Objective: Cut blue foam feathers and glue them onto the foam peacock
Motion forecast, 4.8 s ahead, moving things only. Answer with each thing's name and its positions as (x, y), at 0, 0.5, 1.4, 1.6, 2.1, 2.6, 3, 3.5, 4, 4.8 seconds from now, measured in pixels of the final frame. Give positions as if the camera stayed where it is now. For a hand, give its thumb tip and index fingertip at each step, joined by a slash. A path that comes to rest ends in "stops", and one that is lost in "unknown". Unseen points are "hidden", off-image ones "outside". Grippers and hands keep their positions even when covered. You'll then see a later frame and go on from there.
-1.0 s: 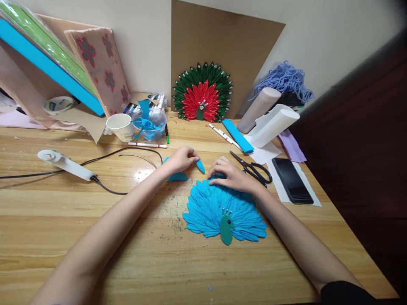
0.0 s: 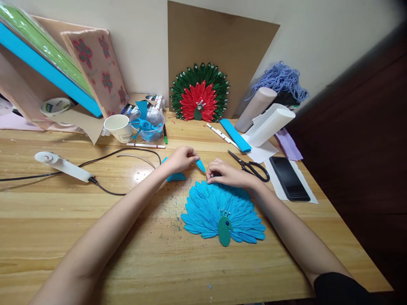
blue foam peacock: (221, 213) (218, 205) (218, 205) (217, 205) (217, 201) (217, 201) (217, 202) (218, 202) (225, 192) (214, 176)
blue foam feather: (201, 166) (201, 169) (202, 174) (202, 175) hidden hidden hidden hidden hidden hidden
left hand: (199, 159)/(197, 161) (200, 161)/(198, 164) (202, 167)/(201, 170) (201, 169)/(202, 170) (206, 173)/(201, 166) (206, 176)/(201, 165) (199, 180)/(191, 174) (200, 181)/(195, 175) (201, 180)/(199, 168) (210, 160)/(206, 157)
right hand: (207, 183)/(210, 182) (206, 177)/(209, 177) (204, 177)/(207, 177) (204, 177)/(207, 177) (221, 168)/(223, 167) (227, 179)/(228, 172) (223, 175)/(227, 174) (219, 171)/(223, 171) (232, 162)/(230, 156) (243, 162)/(240, 163)

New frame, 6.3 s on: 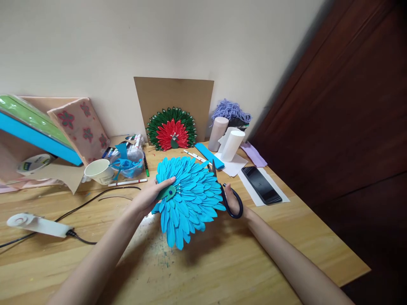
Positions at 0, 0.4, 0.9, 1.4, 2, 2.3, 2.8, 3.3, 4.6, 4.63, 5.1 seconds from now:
blue foam peacock: (188, 198) (188, 204) (185, 201) (183, 200) (162, 196) (157, 197) (174, 196) (190, 202) (158, 193) (158, 193) (154, 200)
black scissors: (225, 192) (222, 194) (219, 195) (217, 195) (215, 199) (215, 201) (215, 199) (222, 195) (215, 203) (215, 203) (219, 201)
left hand: (177, 178)/(179, 176) (180, 182)/(182, 180) (178, 180)/(177, 179) (177, 179)/(175, 179) (164, 177)/(160, 179) (160, 177)/(157, 180) (170, 175)/(167, 178) (182, 182)/(180, 184) (160, 175)/(155, 178) (159, 175)/(154, 178) (157, 178)/(153, 181)
right hand: (226, 182)/(205, 193) (225, 185)/(203, 193) (219, 187)/(206, 203) (217, 190)/(212, 205) (209, 203)/(214, 209) (210, 206)/(217, 210) (223, 195)/(209, 211) (224, 190)/(204, 205) (210, 209)/(215, 213) (210, 210)/(215, 214) (212, 206)/(220, 210)

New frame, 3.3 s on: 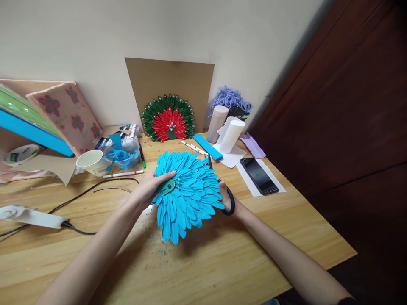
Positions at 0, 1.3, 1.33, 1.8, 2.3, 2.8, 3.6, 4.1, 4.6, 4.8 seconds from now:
blue foam peacock: (187, 193) (154, 184) (154, 185) (150, 192) (179, 169) (181, 165) (189, 201) (173, 191) (169, 186) (161, 179)
black scissors: (220, 186) (213, 194) (213, 194) (216, 192) (222, 178) (228, 180) (228, 180) (228, 180) (228, 180) (216, 176)
left hand: (179, 173)/(176, 175) (155, 166)/(150, 169) (155, 166)/(150, 169) (152, 169)/(149, 172) (166, 166)/(170, 165) (170, 173)/(176, 164) (169, 210)/(170, 198) (151, 196)/(157, 189) (146, 187)/(154, 181) (140, 181)/(147, 176)
right hand: (221, 181)/(201, 196) (207, 200)/(212, 204) (207, 200)/(212, 204) (209, 197)/(217, 201) (219, 177)/(223, 176) (210, 179)/(204, 175) (215, 175)/(209, 174) (199, 168)/(200, 168) (196, 165)/(198, 166) (213, 173)/(215, 171)

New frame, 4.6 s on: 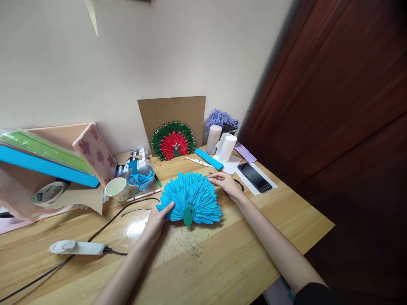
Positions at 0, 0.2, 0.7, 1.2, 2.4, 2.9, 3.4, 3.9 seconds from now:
blue foam peacock: (190, 199) (185, 194) (184, 191) (190, 187) (185, 190) (175, 194) (174, 190) (194, 180)
black scissors: (233, 183) (225, 184) (225, 186) (223, 191) (220, 193) (220, 198) (228, 188) (233, 184)
left hand: (174, 202)/(176, 197) (170, 199)/(171, 194) (169, 192)/(167, 190) (174, 185)/(172, 187) (171, 184)/(168, 185) (159, 183)/(156, 187) (161, 184)/(158, 183) (181, 190)/(179, 188)
right hand: (209, 178)/(209, 178) (222, 182)/(223, 179) (223, 184)/(219, 190) (221, 185)/(206, 196) (216, 189)/(213, 201) (218, 201)/(218, 207) (231, 184)/(222, 195) (223, 182)/(221, 183)

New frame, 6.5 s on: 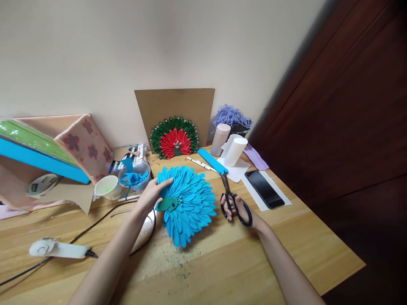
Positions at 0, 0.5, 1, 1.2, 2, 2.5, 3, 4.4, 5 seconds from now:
blue foam peacock: (184, 203) (189, 201) (201, 207) (202, 212) (216, 191) (200, 205) (197, 205) stops
black scissors: (232, 202) (236, 197) stops
blue foam feather piece: hidden hidden hidden hidden (173, 220) (159, 207) (190, 213) (194, 217) (196, 218)
left hand: (175, 180)/(174, 179) (171, 192)/(172, 187) (176, 205)/(176, 199) (179, 210)/(177, 205) (174, 220)/(169, 218) (160, 203)/(158, 203) (190, 211)/(189, 217) (193, 213)/(196, 219) (194, 215)/(197, 220)
right hand: (234, 196)/(223, 204) (234, 194)/(236, 193) (224, 201)/(221, 198) (221, 203)/(219, 202) (238, 189)/(235, 186) (222, 194)/(224, 191) (197, 208)/(192, 206) (198, 215)/(193, 215) (198, 214)/(197, 215)

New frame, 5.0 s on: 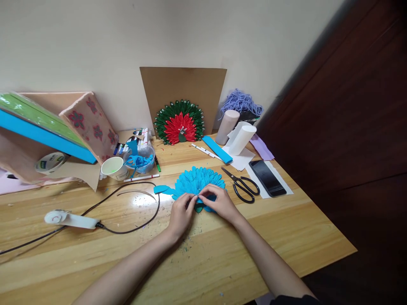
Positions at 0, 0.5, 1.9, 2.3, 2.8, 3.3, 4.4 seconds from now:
left hand: (197, 197)/(199, 202) (197, 200)/(198, 205) (197, 195)/(200, 206) (197, 195)/(199, 207) (200, 199)/(201, 210) (199, 200)/(198, 206) (199, 199)/(201, 199)

